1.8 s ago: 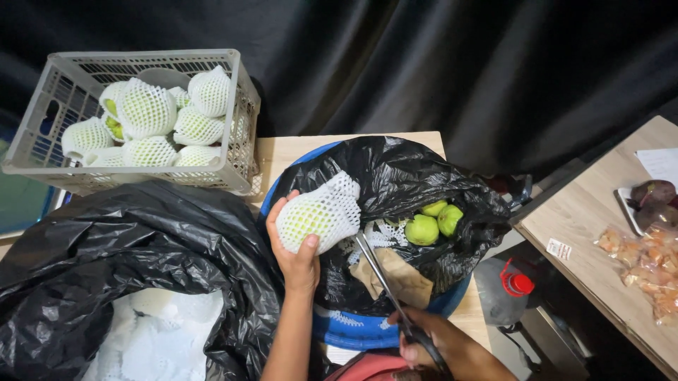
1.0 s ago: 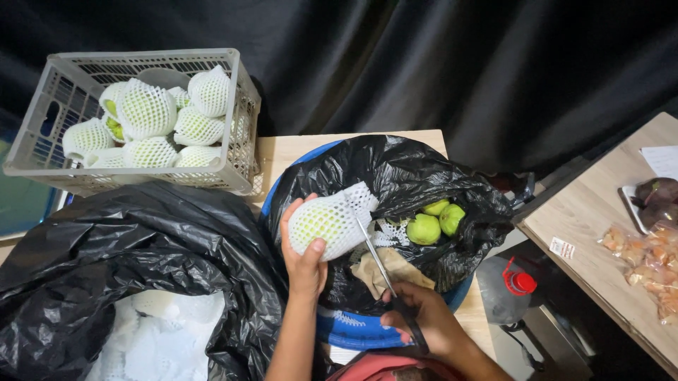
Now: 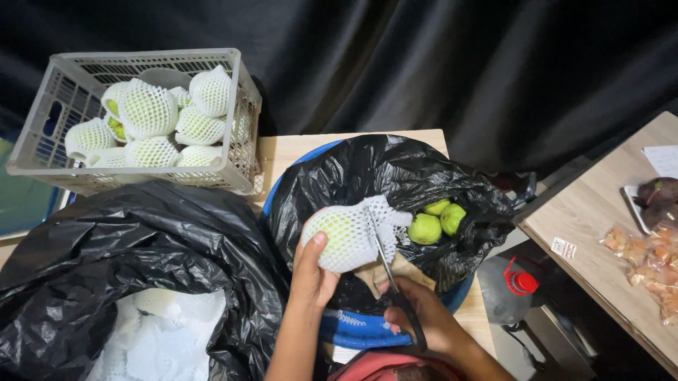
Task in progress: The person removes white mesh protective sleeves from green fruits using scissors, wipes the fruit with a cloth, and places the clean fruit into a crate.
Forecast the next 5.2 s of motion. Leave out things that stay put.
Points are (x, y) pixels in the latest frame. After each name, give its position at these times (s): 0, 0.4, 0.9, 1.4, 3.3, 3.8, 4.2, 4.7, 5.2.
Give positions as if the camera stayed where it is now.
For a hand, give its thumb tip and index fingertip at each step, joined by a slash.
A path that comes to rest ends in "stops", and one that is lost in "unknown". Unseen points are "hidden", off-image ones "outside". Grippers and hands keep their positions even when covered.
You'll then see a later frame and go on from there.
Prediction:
green guava in white foam net: (338, 238) (335, 235) (341, 241) (338, 239) (102, 125) (94, 133) stops
black-handled scissors: (393, 284) (389, 289) (391, 275) (396, 260) (396, 252) (396, 252) (396, 252) (396, 252) hidden
beige wiping cloth: (394, 275) (394, 275) (394, 275) (394, 275) (394, 275) (394, 275) (394, 275) (385, 280) (409, 292)
left hand: (322, 234)/(329, 213) (313, 229)/(333, 215) (324, 233)/(343, 221) (302, 227)/(338, 218) (97, 110)/(85, 145) (127, 48)/(73, 27) (378, 185)/(384, 173) (341, 293)/(343, 295) (354, 290)/(345, 278)
right hand: (382, 313)/(380, 293) (381, 325)/(377, 291) (380, 304)/(380, 288) (389, 282)/(393, 271) unknown

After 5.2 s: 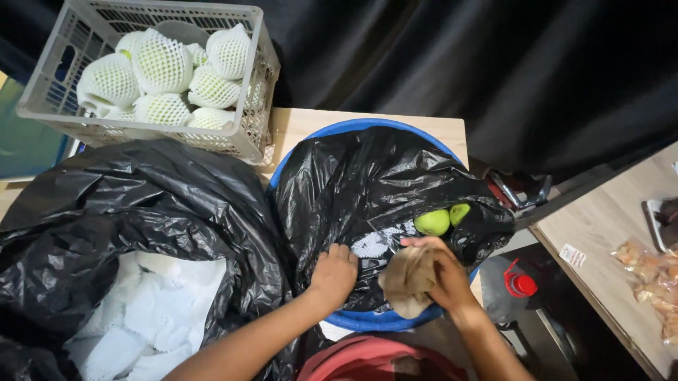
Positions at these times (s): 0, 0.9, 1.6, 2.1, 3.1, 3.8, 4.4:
beige wiping cloth: (408, 279) (396, 233) (439, 224) (392, 255) (410, 265) (415, 252) (436, 250)
green guava: hidden (374, 242) (403, 246) (390, 231) (384, 242) (394, 241) (393, 242)
left hand: (354, 271)/(345, 258) (389, 270)/(379, 216) (429, 280)/(395, 211) (398, 245)/(383, 207) (404, 266)/(373, 210) (406, 259)/(381, 209) (413, 271)/(386, 212)
right hand: (429, 253)/(418, 243) (377, 271)/(362, 269) (427, 217)/(421, 205) (399, 225)/(394, 206) (404, 239)/(392, 211) (398, 259)/(398, 210) (441, 236)/(423, 199)

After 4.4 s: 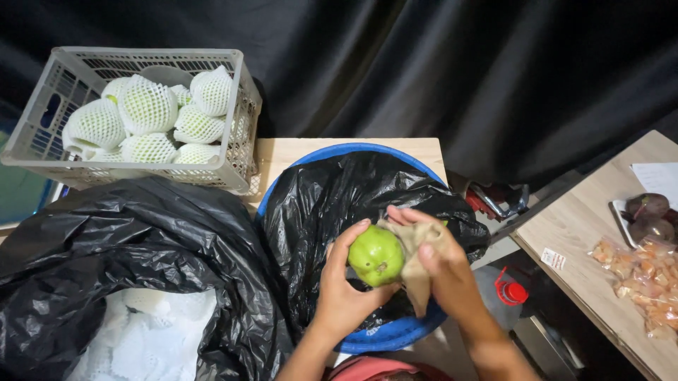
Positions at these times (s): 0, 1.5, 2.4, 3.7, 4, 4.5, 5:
beige wiping cloth: (417, 259) (389, 311) (400, 235) (404, 237) (394, 241) (404, 245) (405, 217)
green guava: (376, 255) (390, 267) (383, 265) (365, 243) (368, 251) (382, 248) (379, 261)
left hand: (398, 282)/(367, 227) (386, 291)/(375, 242) (395, 284)/(365, 236) (338, 247)/(352, 218) (380, 264)/(359, 224) (356, 246)/(360, 220) (389, 284)/(377, 243)
right hand: (417, 244)/(400, 212) (401, 230)/(378, 235) (397, 200)/(372, 211) (418, 208)/(395, 201) (391, 241)/(372, 216) (413, 209)/(389, 207) (404, 204)/(387, 212)

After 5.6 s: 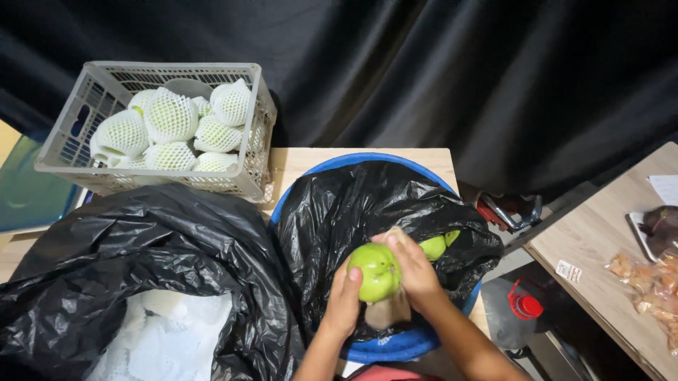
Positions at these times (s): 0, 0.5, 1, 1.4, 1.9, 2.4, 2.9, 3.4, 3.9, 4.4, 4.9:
beige wiping cloth: (390, 304) (383, 318) stops
green guava: (374, 272) (371, 266) (401, 251) (386, 258) (394, 260) (381, 273) (374, 279) (374, 288) (371, 292) stops
white foam net sleeve: hidden hidden hidden hidden (166, 316) (166, 335) (170, 323) hidden hidden hidden hidden
white foam net sleeve: hidden hidden hidden hidden hidden hidden hidden (135, 358) (149, 330) (185, 336) hidden
left hand: (356, 267)/(374, 247) (345, 262)/(364, 258) (324, 280)/(323, 260) (165, 315)/(170, 311) (137, 322)/(129, 331) (155, 359)/(138, 349) (203, 356)/(206, 351) outside (143, 380)/(131, 380) outside/(197, 373) outside
right hand: (393, 236)/(376, 242) (397, 259)/(385, 237) (421, 240)/(383, 246) (402, 245)/(374, 248) (409, 249)/(380, 248) (397, 269)/(367, 259) (390, 275)/(362, 262) (388, 286)/(359, 269) (386, 294)/(358, 270) (382, 296)/(356, 271) (381, 299)/(353, 275)

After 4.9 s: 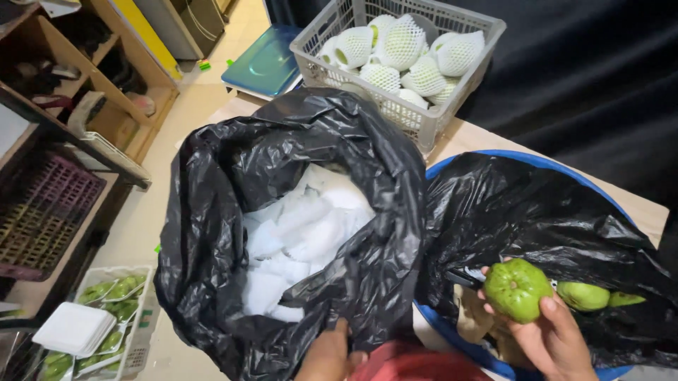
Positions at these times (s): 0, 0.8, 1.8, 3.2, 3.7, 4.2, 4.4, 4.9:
green guava: (518, 290) (519, 301) (544, 269) (555, 282) (592, 274) (570, 277) (558, 286) (524, 282)
white foam net sleeve: hidden (385, 258) (532, 348) (552, 232) (569, 245) (568, 278) (558, 283) (524, 282)
left hand: (363, 355)/(345, 329) (361, 252)/(353, 211) (528, 290)/(522, 286) (497, 238)/(499, 217) (573, 288)/(583, 276) (544, 339)/(562, 331) (513, 241)/(522, 251) (516, 245)/(512, 247)
right hand: (541, 299)/(505, 262) (561, 312)/(501, 265) (575, 279)/(538, 250) (560, 299)/(579, 265) (575, 292)/(598, 269) (605, 299)/(578, 278) (589, 291)/(563, 267) (569, 296)/(543, 268)

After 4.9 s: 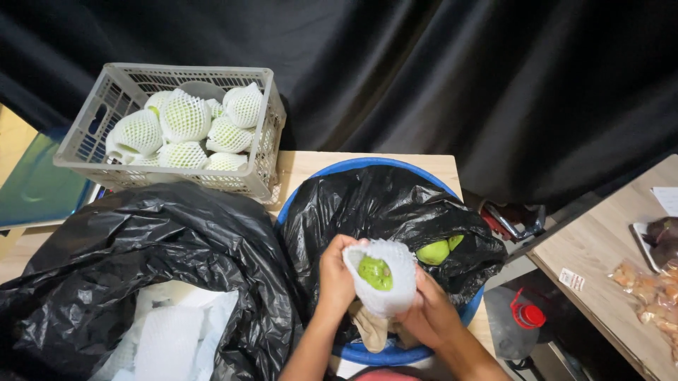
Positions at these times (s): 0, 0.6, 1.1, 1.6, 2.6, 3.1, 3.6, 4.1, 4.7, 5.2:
black-handled scissors: hidden (411, 293) hidden hidden hidden (418, 292) (422, 291) (436, 294) (409, 295) (406, 289)
green guava: (382, 276) (366, 254) (396, 258) (411, 254) (383, 251) (368, 236) (366, 237) (353, 228) (360, 230) (361, 228)
white foam net sleeve: (382, 276) (366, 254) (397, 258) (410, 260) (388, 257) (374, 232) (373, 235) (359, 226) (370, 230) (368, 229)
left hand: (362, 249)/(360, 253) (328, 238)/(363, 225) (417, 292)/(369, 234) (414, 297)/(410, 291) (355, 223)/(389, 218) (338, 235)/(359, 222) (333, 226)/(357, 219) (345, 220)/(346, 216) (367, 230)/(345, 212) (369, 228)/(347, 209)
right hand: (413, 269)/(391, 254) (414, 272)/(417, 248) (395, 289)/(412, 232) (413, 268)/(438, 227) (423, 272)/(409, 241) (429, 310)/(426, 301) (436, 311)/(429, 284) (455, 332)/(423, 304) (408, 332)/(407, 280) (417, 335)/(399, 293)

